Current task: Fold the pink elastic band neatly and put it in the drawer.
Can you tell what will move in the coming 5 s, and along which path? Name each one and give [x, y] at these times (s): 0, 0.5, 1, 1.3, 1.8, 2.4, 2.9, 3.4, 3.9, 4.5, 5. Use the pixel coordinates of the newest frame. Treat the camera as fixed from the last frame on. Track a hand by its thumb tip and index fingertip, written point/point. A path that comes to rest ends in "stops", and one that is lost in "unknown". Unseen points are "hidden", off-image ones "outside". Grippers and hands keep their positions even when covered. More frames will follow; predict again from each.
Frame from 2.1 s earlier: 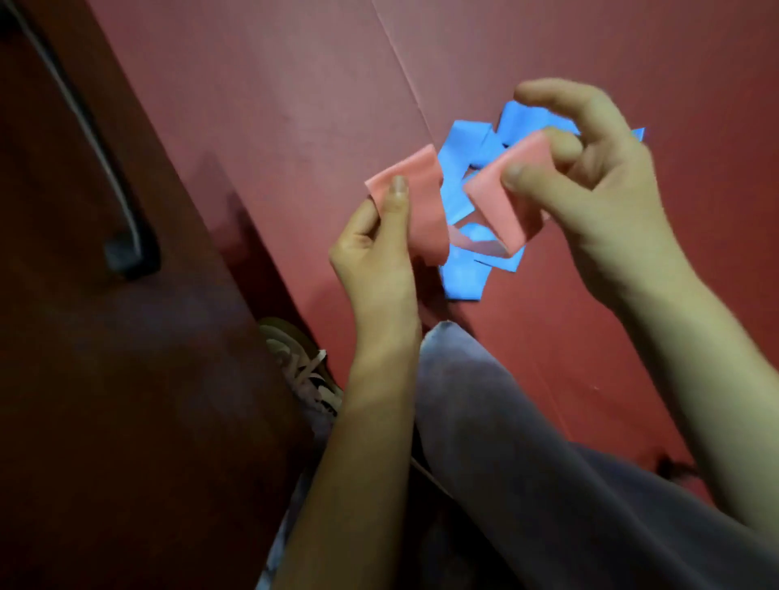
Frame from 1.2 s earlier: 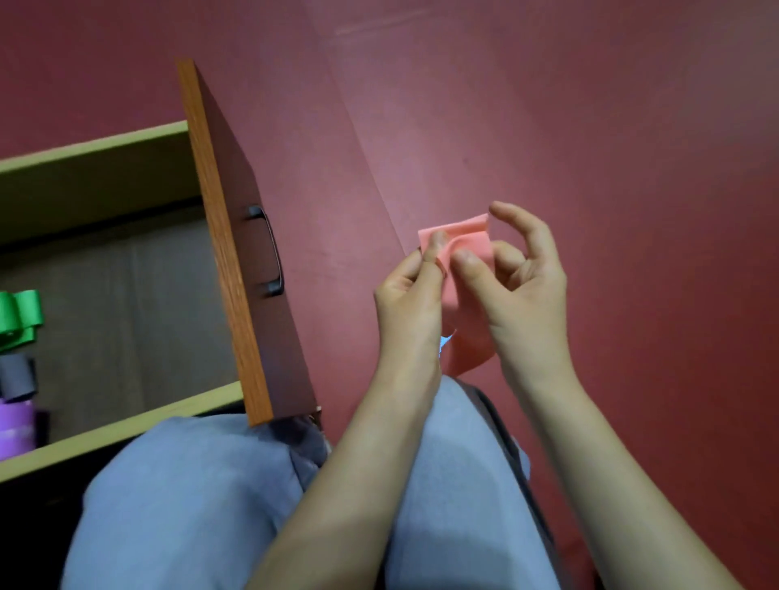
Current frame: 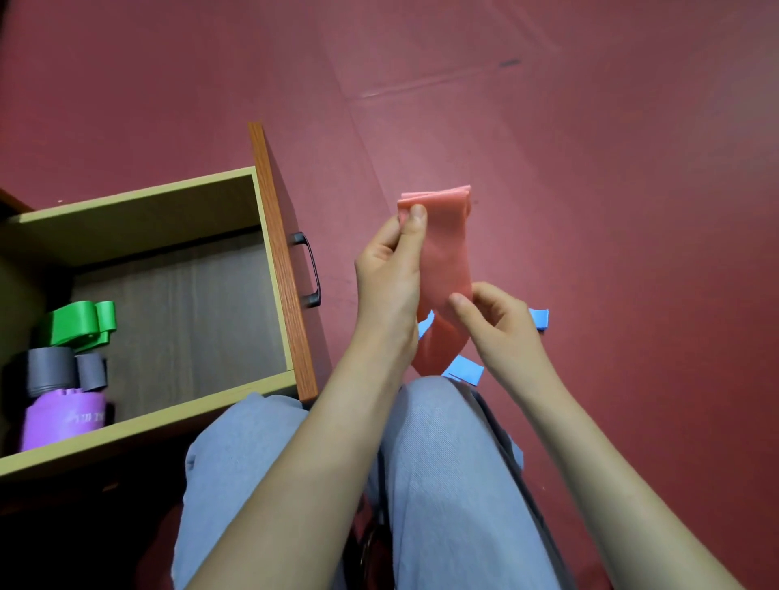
pink elastic band: [443, 270] [446, 271] [446, 269] [436, 266] [434, 269] [451, 236] [469, 283] [458, 314] [472, 318] [459, 303] [465, 330]
left hand: [421, 207]/[443, 218] [433, 198]/[456, 205] [443, 201]/[464, 212] [429, 190]/[445, 208] [414, 197]/[436, 211] [448, 195]/[468, 206] [468, 253]/[484, 245] [453, 290]/[475, 285] [454, 301]/[479, 293] [452, 283]/[461, 250] [427, 337]/[463, 403]
right hand: [450, 294]/[443, 311] [449, 295]/[444, 294] [449, 283]/[445, 271] [418, 318]/[415, 311] [420, 319]/[419, 311] [464, 250]/[467, 217] [476, 244]/[476, 233] [483, 300]/[459, 285] [483, 314]/[473, 304] [473, 317]/[471, 290] [484, 295]/[487, 263]

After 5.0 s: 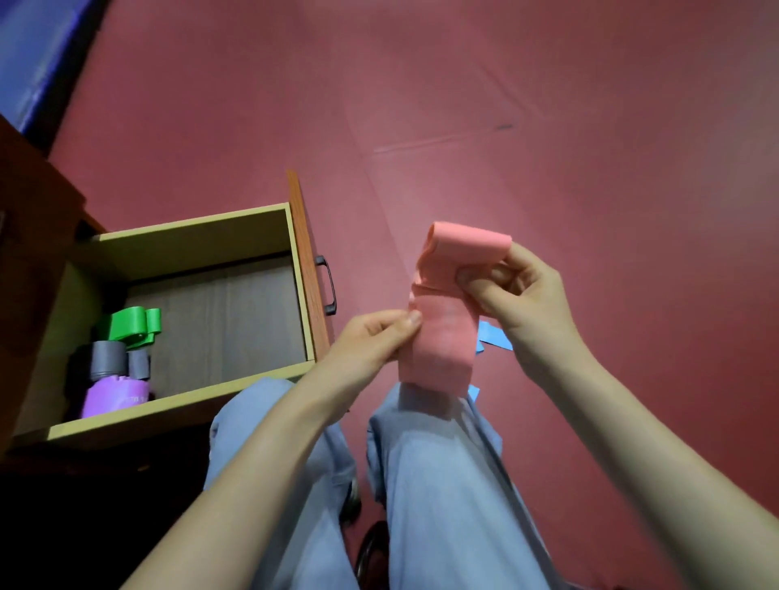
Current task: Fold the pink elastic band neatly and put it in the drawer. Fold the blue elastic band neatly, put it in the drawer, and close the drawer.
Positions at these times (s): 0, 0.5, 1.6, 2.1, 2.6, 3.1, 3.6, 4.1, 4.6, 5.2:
pink elastic band: [446, 302] [425, 362] [423, 363] [403, 393] [378, 363] [261, 326] [186, 279] [136, 287] [141, 299] [141, 299]
left hand: [421, 309]/[442, 345] [411, 323]/[432, 327] [407, 392]/[421, 401] [372, 375]/[405, 375] [352, 355]/[365, 351] [225, 323]/[238, 316] [160, 282]/[159, 274] [117, 266]/[123, 272] [195, 271]/[209, 266] [429, 299]/[436, 289]
right hand: [460, 282]/[458, 254] [446, 346]/[431, 334] [425, 361]/[422, 343] [417, 394]/[401, 397] [401, 372]/[380, 354] [251, 349]/[245, 340] [191, 277]/[184, 267] [144, 280]/[140, 275] [180, 264]/[181, 259] [504, 368]/[497, 357]

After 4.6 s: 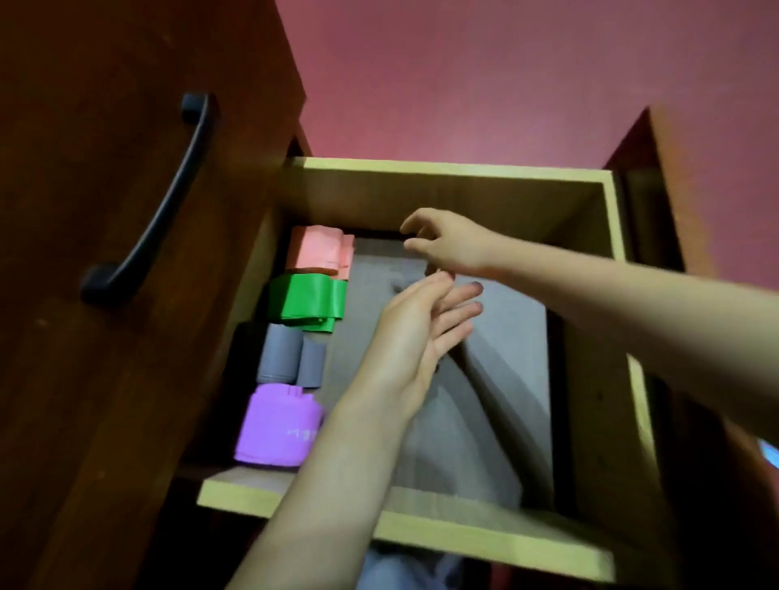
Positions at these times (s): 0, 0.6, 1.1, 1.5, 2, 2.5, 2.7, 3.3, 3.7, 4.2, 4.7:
blue elastic band: hidden [691, 424] [691, 424] [691, 424] [707, 424] [742, 439] [741, 428] [755, 445] [764, 437] [772, 410] [759, 419]
blue elastic band: hidden outside outside outside outside outside outside outside outside [778, 438] [767, 418]
left hand: [453, 275]/[466, 265] outside outside [684, 449]/[702, 455] [689, 415]/[674, 397] [761, 425]/[767, 445] [752, 413]/[738, 429] [772, 430]/[740, 446] [762, 418]/[759, 431] [769, 405]/outside [766, 409]/outside
right hand: [403, 235]/[399, 223] outside [763, 524]/[764, 509] [645, 434]/[644, 422] [677, 431]/[668, 431] [761, 425]/[776, 423] outside outside outside outside outside

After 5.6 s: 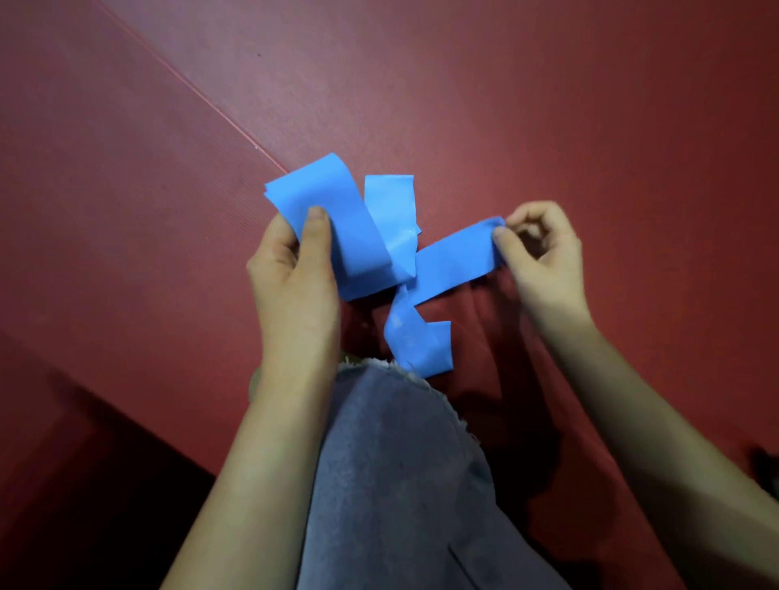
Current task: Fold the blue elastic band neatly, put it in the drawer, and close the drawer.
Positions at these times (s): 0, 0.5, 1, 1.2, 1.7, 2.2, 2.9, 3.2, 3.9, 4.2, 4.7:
blue elastic band: [341, 225] [360, 150] [403, 205] [396, 146] hidden hidden hidden hidden hidden hidden hidden
blue elastic band: [432, 280] [403, 239] [408, 211] [389, 144] hidden hidden hidden hidden hidden hidden hidden
left hand: [315, 207]/[342, 217] [374, 175]/[388, 186] [391, 148]/[419, 148] [365, 73]/[399, 68] unknown
right hand: [496, 235]/[508, 230] [386, 161]/[369, 130] [371, 100]/[358, 64] outside unknown

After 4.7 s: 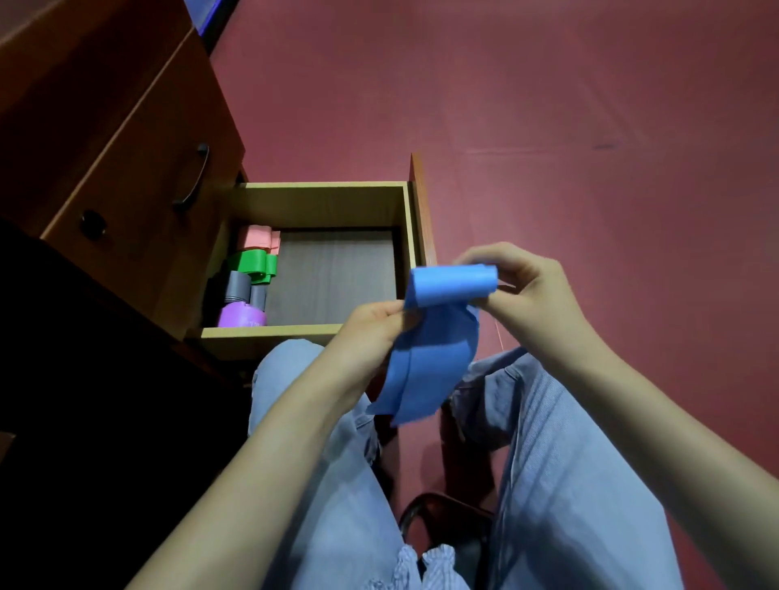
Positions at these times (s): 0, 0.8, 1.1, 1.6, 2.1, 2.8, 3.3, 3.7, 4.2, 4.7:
blue elastic band: [438, 328] [429, 311] [431, 310] [429, 316] [437, 340] [389, 313] [330, 292] [297, 316] [286, 331] [286, 331]
left hand: [430, 307]/[448, 316] [427, 294]/[434, 273] [429, 290]/[434, 269] [426, 296]/[433, 303] [412, 294]/[445, 314] [383, 302]/[387, 292] [318, 285]/[313, 272] [281, 303]/[277, 287] [292, 292]/[303, 284] [414, 266]/[425, 261]
right hand: [451, 288]/[452, 268] [441, 284]/[411, 272] [425, 306]/[412, 281] [433, 318]/[434, 284] [440, 316]/[446, 289] [415, 298]/[393, 305] [328, 288]/[321, 275] [295, 313]/[289, 308] [304, 311]/[300, 277] [410, 307]/[419, 269]

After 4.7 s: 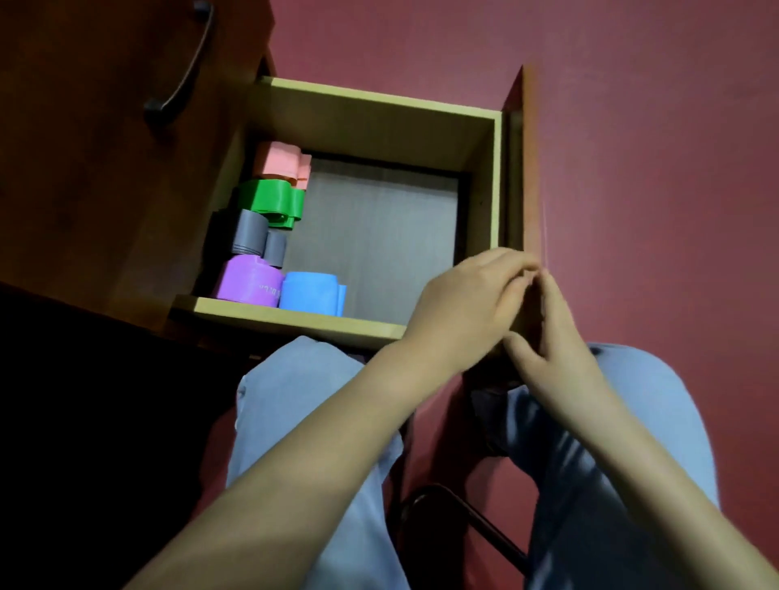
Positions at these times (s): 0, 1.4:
wooden drawer with black handle: [365, 221] [261, 180]
left hand: [528, 276]/[540, 265] [232, 286]/[245, 251]
right hand: [498, 326]/[519, 268] [239, 349]/[203, 333]

